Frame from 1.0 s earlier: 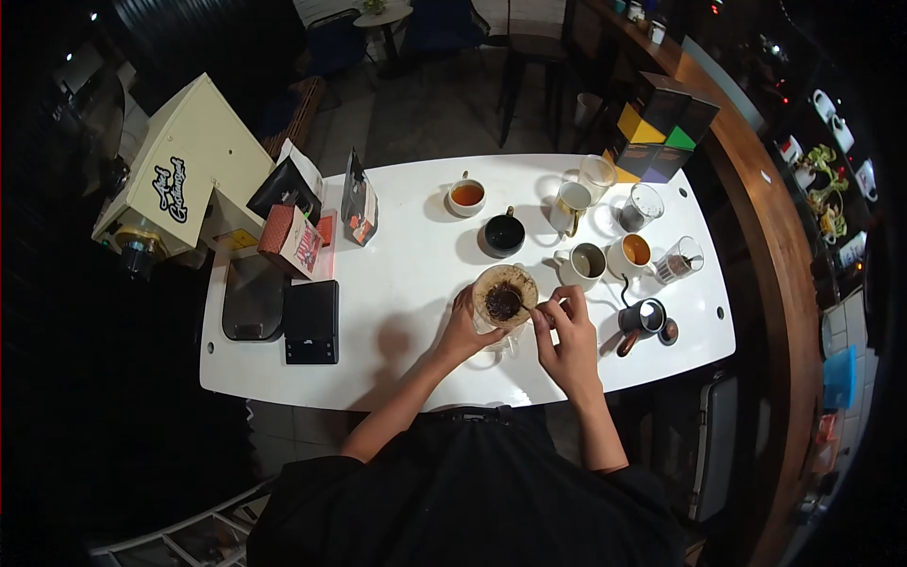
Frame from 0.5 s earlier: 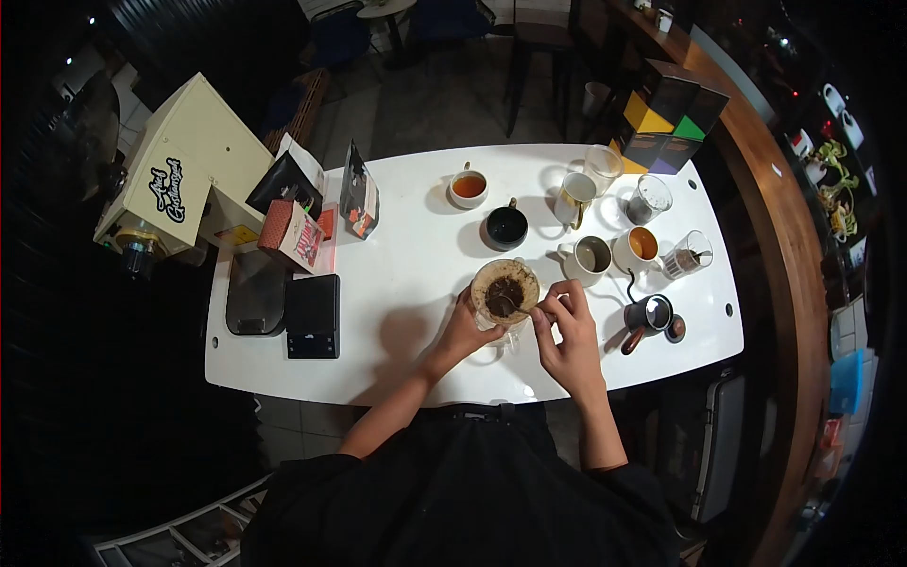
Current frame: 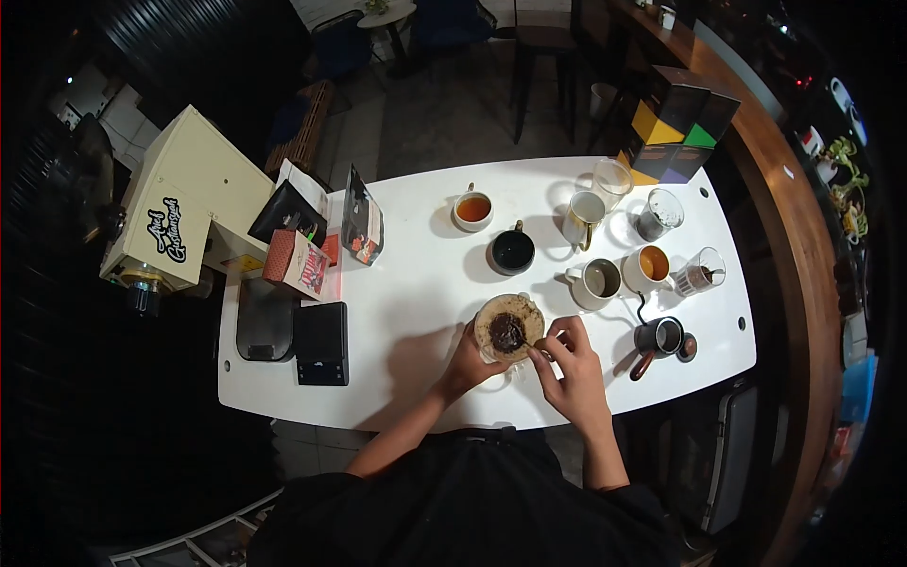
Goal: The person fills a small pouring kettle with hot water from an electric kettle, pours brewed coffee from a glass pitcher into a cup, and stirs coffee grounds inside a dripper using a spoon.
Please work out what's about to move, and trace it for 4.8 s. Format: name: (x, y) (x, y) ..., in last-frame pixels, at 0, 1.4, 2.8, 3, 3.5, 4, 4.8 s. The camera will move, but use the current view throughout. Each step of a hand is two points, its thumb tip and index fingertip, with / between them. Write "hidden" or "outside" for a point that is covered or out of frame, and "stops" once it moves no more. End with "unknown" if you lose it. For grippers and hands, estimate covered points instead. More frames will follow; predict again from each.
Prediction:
right hand: (535, 353)/(540, 351) (530, 342)/(534, 339) (534, 343)/(540, 342) (537, 339)/(544, 341) (539, 336)/(543, 337) (541, 332)/(548, 334) (539, 329)/(543, 328)

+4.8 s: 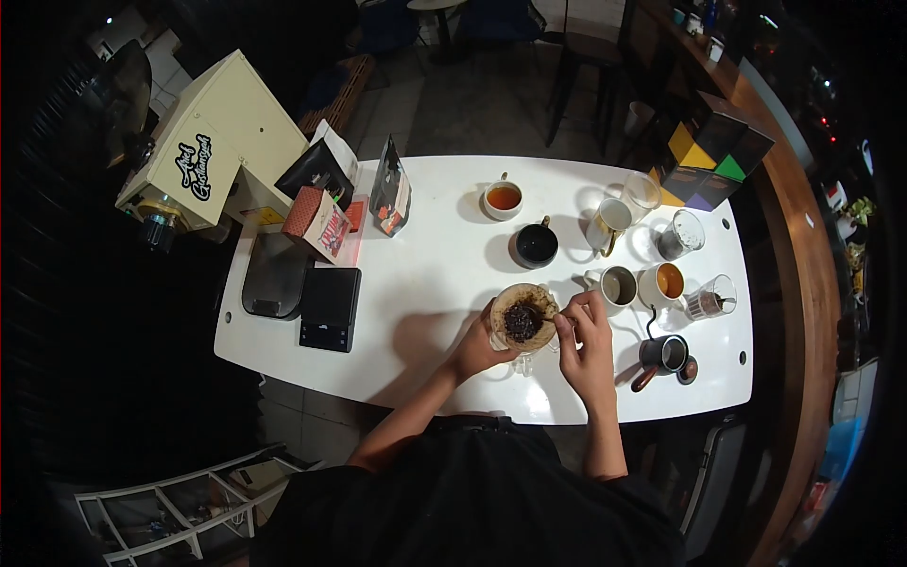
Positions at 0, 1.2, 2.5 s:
right hand: (557, 320)/(561, 320) (580, 304)/(573, 317) (569, 317)/(568, 322)

